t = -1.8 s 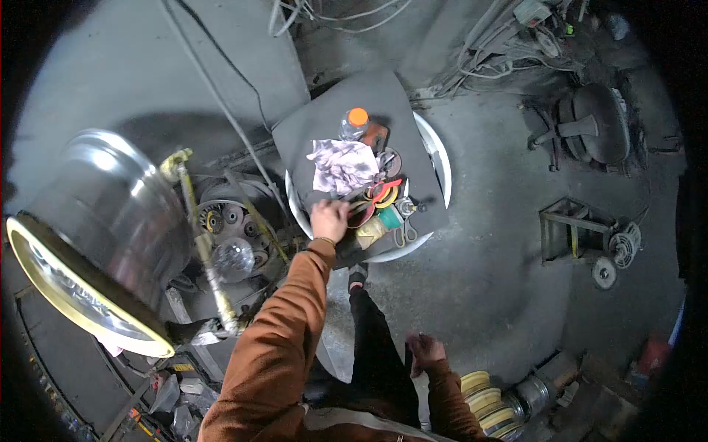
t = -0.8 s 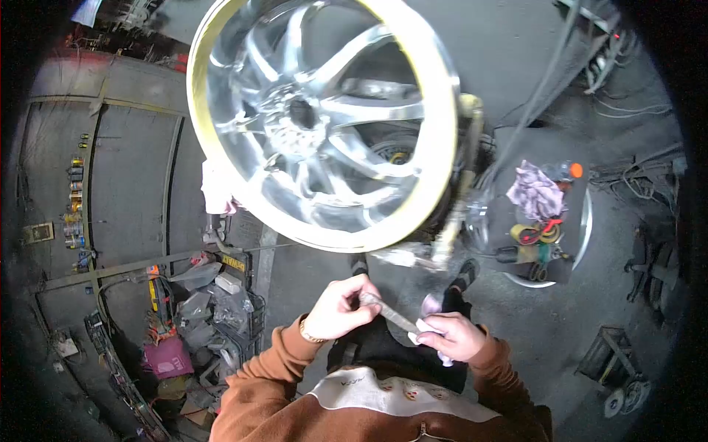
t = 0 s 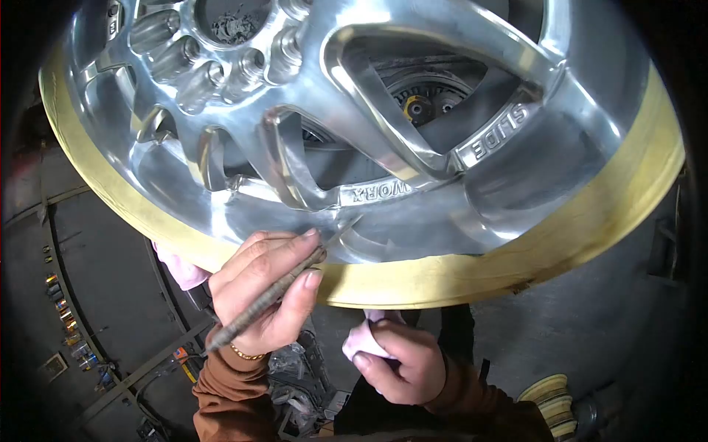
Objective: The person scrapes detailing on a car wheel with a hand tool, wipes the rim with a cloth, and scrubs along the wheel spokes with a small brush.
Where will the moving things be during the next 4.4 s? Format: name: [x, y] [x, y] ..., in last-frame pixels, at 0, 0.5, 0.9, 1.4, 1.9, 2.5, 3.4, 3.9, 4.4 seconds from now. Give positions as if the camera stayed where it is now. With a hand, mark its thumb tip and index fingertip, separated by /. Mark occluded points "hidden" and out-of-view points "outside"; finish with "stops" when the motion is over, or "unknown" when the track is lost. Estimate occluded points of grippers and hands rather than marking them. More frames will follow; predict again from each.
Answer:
scraper knife with taped handle: [282, 287] [317, 275] [325, 273] [326, 272] [325, 271] [321, 274] [336, 273] [333, 266] [332, 272]
left hand: [313, 269]/[312, 242] [329, 257]/[344, 227] [331, 250]/[349, 223] [333, 239]/[349, 224] [332, 235]/[347, 224] [331, 237]/[347, 226] [353, 247]/[367, 219] [355, 233]/[367, 209] [354, 245]/[370, 215]
right hand: [360, 356]/[355, 346] [438, 326]/[440, 312] [436, 331]/[442, 319] stops

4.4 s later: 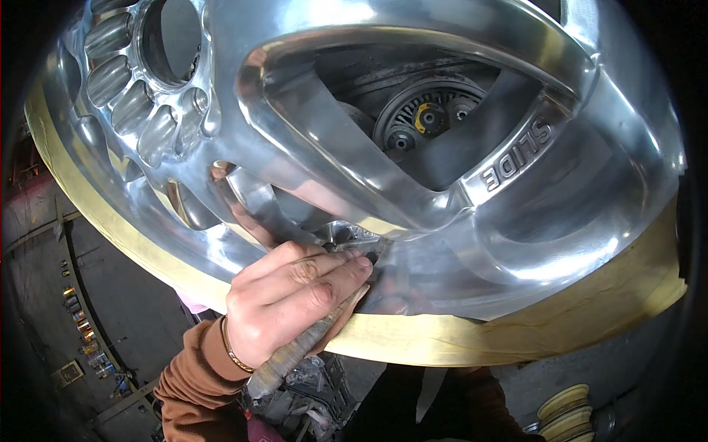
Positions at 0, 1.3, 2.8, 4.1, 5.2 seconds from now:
left hand: [342, 296]/[355, 268] [330, 303]/[338, 275] [333, 280]/[342, 265] [346, 296]/[364, 279] [645, 129]/[649, 113]
right hand: [454, 348]/[461, 340] [453, 348]/[459, 341] [454, 348]/[461, 342] [452, 351]/[455, 339] [632, 324]/[624, 331]

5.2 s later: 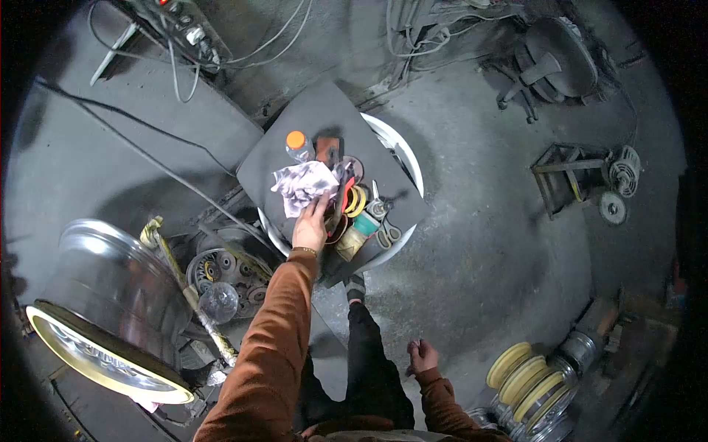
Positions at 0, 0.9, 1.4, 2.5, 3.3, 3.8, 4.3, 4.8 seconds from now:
small red and black brush: [345, 196] [234, 327] [212, 331] [165, 417] [169, 395] [164, 398] [159, 401] [165, 396]
small stained pink rag: [416, 356] [410, 331] [405, 332] [352, 365] [330, 404] [324, 405] [327, 402] [321, 403]
left hand: [322, 217]/[326, 197] [254, 372]/[241, 366] [219, 354]/[215, 345] [176, 428]/[172, 425] [179, 411]/[171, 400] [174, 412]/[165, 400] [168, 412]/[158, 401] [172, 408]/[167, 402]
right hand: [412, 343]/[412, 348] [402, 320]/[405, 319] [391, 318]/[395, 315] [337, 353]/[345, 349] [319, 395]/[323, 393] [309, 395]/[316, 391] stops

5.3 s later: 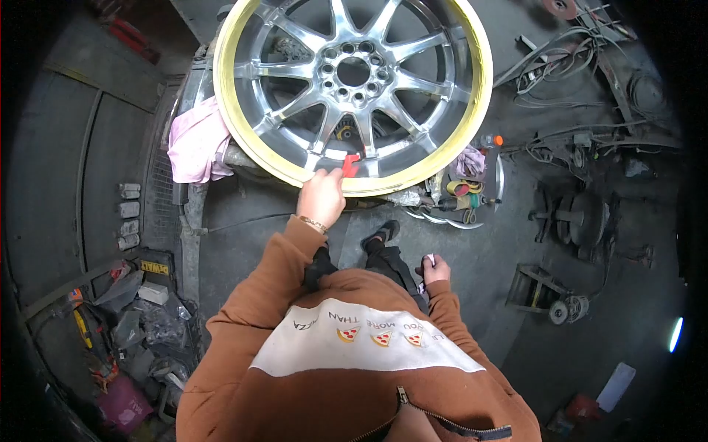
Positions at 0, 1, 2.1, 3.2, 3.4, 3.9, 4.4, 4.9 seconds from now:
small red and black brush: [346, 168] [336, 167] [422, 178] [185, 140] [202, 129] [211, 141] [204, 130] [203, 120]
small stained pink rag: [426, 272] [430, 261] [482, 229] [349, 162] [338, 160] [353, 156] [322, 182] [374, 166]
left hand: [339, 178]/[341, 173] [330, 183]/[332, 176] [448, 217]/[442, 204] [175, 157]/[173, 153] [188, 147]/[185, 140] [203, 157]/[195, 147] [197, 137]/[191, 128] [205, 127]/[202, 119]
right hand: [428, 258]/[428, 261] [427, 252]/[428, 254] [482, 229]/[478, 227] [341, 178]/[348, 169] [331, 173]/[336, 170] [341, 167]/[348, 164] [320, 170]/[328, 173] [359, 183]/[367, 184]

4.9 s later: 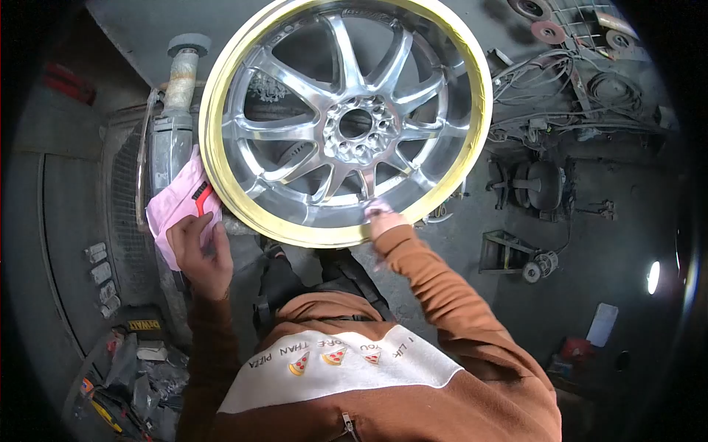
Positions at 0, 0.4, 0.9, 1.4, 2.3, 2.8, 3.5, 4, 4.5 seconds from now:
small red and black brush: [200, 208] [200, 212] [199, 214] [200, 216] [199, 225] stops
small stained pink rag: [377, 210] [358, 234] [349, 239] [349, 210] [349, 213] [328, 225] [356, 207] [373, 262] [431, 268]
left hand: [214, 225]/[206, 215] [200, 237]/[194, 230] [206, 246]/[201, 240] [206, 251]/[202, 246] [221, 268]/[216, 262] [229, 279]/[225, 273] [219, 303]/[215, 297] [252, 300]/[245, 290] [410, 273]/[407, 267]
right hand: [368, 230]/[371, 226] [357, 233]/[359, 218] [346, 231]/[352, 226] [337, 224]/[342, 217] [340, 223]/[345, 219] [328, 228]/[328, 223] [345, 215]/[352, 212] [380, 243]/[362, 230] [463, 251]/[449, 247]

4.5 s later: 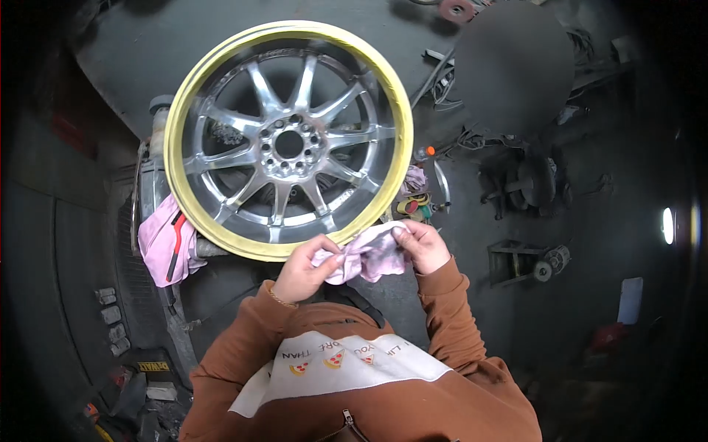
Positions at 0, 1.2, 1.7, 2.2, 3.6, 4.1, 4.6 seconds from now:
small stained pink rag: [365, 254] [454, 233] [420, 240] [302, 227] [294, 225] [324, 223] [349, 200]
left hand: [341, 261]/[339, 256] [446, 244]/[440, 236] [411, 256]/[408, 250] [257, 292]/[261, 294] [165, 200]/[169, 192] [163, 183]/[179, 182] [167, 180]/[181, 190]
right hand: [395, 230]/[384, 232] [476, 218]/[457, 210] [412, 244]/[401, 236] [300, 234]/[301, 231] [284, 234]/[290, 234] [322, 236]/[325, 236] [347, 217]/[350, 218]

